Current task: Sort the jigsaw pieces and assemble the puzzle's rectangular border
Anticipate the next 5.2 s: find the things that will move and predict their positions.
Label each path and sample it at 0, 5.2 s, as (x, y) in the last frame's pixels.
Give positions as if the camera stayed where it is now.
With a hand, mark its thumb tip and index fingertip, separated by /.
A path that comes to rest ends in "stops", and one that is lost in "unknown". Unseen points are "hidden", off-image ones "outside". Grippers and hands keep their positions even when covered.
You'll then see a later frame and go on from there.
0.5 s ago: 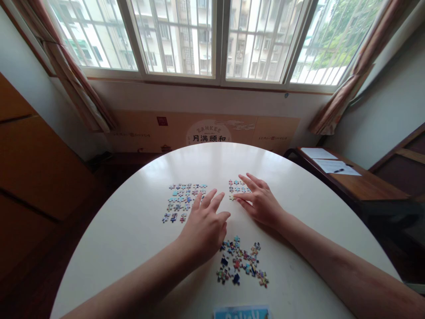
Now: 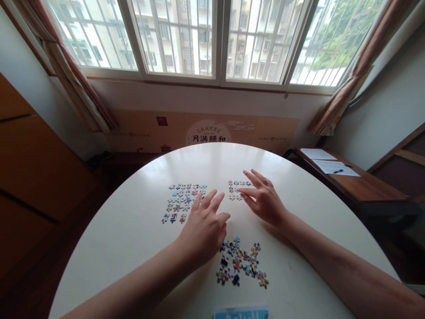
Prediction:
left hand: (223, 224)/(229, 220) (225, 271)/(231, 284)
right hand: (243, 194)/(238, 193) (258, 201)/(251, 200)

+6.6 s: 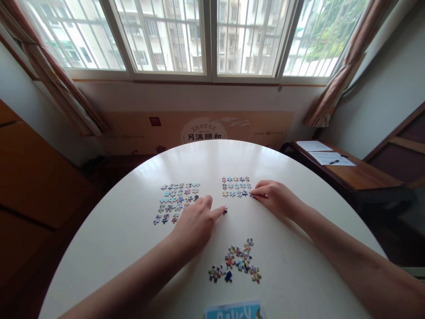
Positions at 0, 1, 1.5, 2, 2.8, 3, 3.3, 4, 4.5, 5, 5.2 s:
orange and blue jigsaw piece: (250, 243) (250, 243) (250, 243) (250, 243) (247, 246) (249, 234) (245, 223) (236, 211) (234, 204) stops
pink multicolored jigsaw piece: hidden hidden hidden hidden (234, 252) (233, 249) (236, 245) (228, 235) (228, 234) (232, 232) (234, 229)
left hand: (210, 216)/(225, 209) (213, 213)/(224, 206) (210, 212)/(225, 205) (212, 213)/(226, 205) (220, 243)/(233, 257) (217, 237)/(228, 250) (216, 240)/(235, 249) (217, 251)/(225, 248) (210, 253)/(222, 246) (213, 246)/(230, 238) (220, 239)/(234, 232)
right hand: (254, 195)/(249, 199) (256, 195)/(251, 196) (256, 194)/(252, 197) (256, 194)/(251, 197) (256, 247)/(251, 255) (253, 235)/(253, 241) (250, 223)/(252, 230) (243, 216)/(238, 220) (242, 207)/(234, 207) (245, 218)/(238, 222) (246, 231)/(236, 234)

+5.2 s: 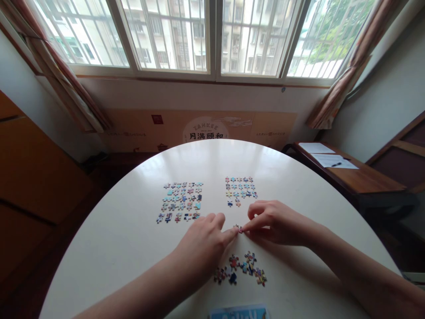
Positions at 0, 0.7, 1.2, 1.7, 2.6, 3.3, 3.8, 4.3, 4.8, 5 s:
pink multicolored jigsaw piece: (238, 229) (249, 209) (249, 209) (248, 209) (245, 205) stops
purple multicolored jigsaw piece: (250, 258) (250, 258) (250, 258) (250, 258) (250, 258) (250, 258) (256, 225) (253, 204) stops
red and pink jigsaw piece: (234, 262) (234, 262) (234, 262) (234, 262) (234, 262) (234, 262) (236, 242) (243, 237) stops
left hand: (223, 240)/(238, 232) (226, 220)/(228, 205) (238, 224)/(231, 205) (237, 224)/(231, 204) (238, 225)/(230, 208) (222, 243)/(234, 257) (220, 243)/(239, 246) (223, 240)/(245, 238) stops
right hand: (250, 232)/(240, 234) (252, 212)/(249, 216) (245, 207)/(239, 206) (250, 202)/(244, 202) (249, 204)/(245, 205) (253, 246)/(249, 253) (260, 226)/(255, 229) (255, 204)/(251, 206) stops

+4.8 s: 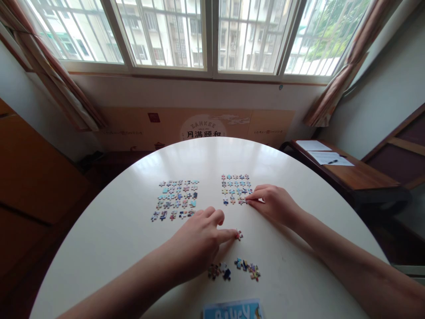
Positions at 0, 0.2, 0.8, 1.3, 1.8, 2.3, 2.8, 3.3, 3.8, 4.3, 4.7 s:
red and pink jigsaw piece: (239, 236) (239, 235) (242, 233) (245, 228) (255, 201) stops
brown multicolored jigsaw piece: (213, 272) (213, 272) (213, 272) (213, 272) (213, 272) (213, 272) (213, 272) (217, 273) (218, 236) (227, 215) (227, 212)
navy and white jigsaw piece: (226, 274) (226, 274) (226, 274) (226, 274) (226, 274) (226, 274) (226, 274) (228, 275) (235, 221) (235, 216) (235, 213)
left hand: (220, 238)/(241, 236) (219, 239)/(241, 236) (219, 235)/(243, 232) (224, 233)/(236, 237) (221, 241)/(230, 249) (221, 242)/(228, 251) (206, 242)/(213, 251) (205, 273)/(217, 281) (206, 233)/(210, 246) (222, 216)/(221, 223) (222, 212)/(222, 219)
right hand: (249, 201)/(246, 203) (249, 201)/(246, 204) (252, 197)/(249, 200) (254, 233)/(248, 240) (261, 201)/(257, 204) (258, 202)/(255, 205) (259, 200)/(255, 204) (236, 276)/(229, 280) (243, 223)/(238, 226) (240, 217)/(236, 220) (239, 213)/(235, 216)

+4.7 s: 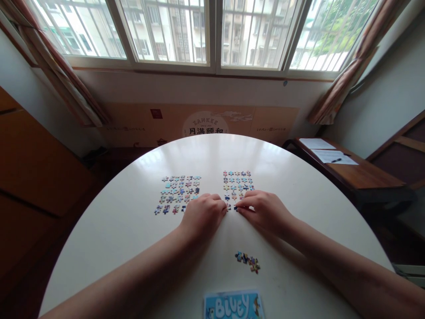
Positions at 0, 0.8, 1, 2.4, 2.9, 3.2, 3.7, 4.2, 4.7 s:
blue and black jigsaw piece: (240, 257) (240, 257) (240, 257) (246, 210) (244, 207) stops
yellow and purple jigsaw piece: (254, 266) (254, 266) (254, 266) (246, 255) (250, 251) (250, 250) (249, 246) (253, 211) (252, 205)
left hand: (223, 207)/(223, 214) (223, 209)/(222, 217) (225, 221)/(223, 229) (238, 264)/(242, 263) (234, 260)/(250, 255) (234, 259)/(250, 254) (226, 248)/(220, 259) (228, 310)/(216, 290) (231, 311)/(229, 289)
right hand: (240, 208)/(236, 211) (244, 225)/(240, 232) (249, 244)/(241, 256) (251, 212)/(249, 217) (247, 208)/(244, 212) (247, 208)/(244, 211) (255, 251)/(249, 253) (258, 213)/(254, 221) (255, 201)/(251, 204)

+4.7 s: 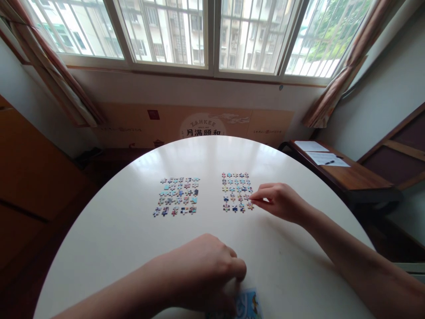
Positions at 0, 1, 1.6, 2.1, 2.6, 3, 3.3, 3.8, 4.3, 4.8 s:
turquoise jigsaw piece: (194, 200) (194, 200) (194, 200) (194, 200) (194, 200) (194, 200) (194, 202) (210, 210) (214, 216) (220, 221)
blue Bluey puzzle box: (238, 306) outside outside outside stops
left hand: (232, 312)/(230, 290) outside/(260, 318) (250, 315)/(243, 302) (126, 159)/(110, 179) (143, 165)/(127, 184) (191, 194)/(184, 196) (196, 203)/(193, 207) (215, 217)/(212, 217) (207, 216)/(215, 219) (216, 213)/(216, 215)
right hand: (253, 202)/(250, 205) (266, 177)/(263, 177) (273, 174)/(271, 176) (284, 170)/(284, 190) (280, 175)/(280, 191) (278, 178)/(280, 193) (276, 176)/(277, 193) (273, 176)/(274, 195) (266, 183)/(271, 204) (242, 213)/(252, 226)

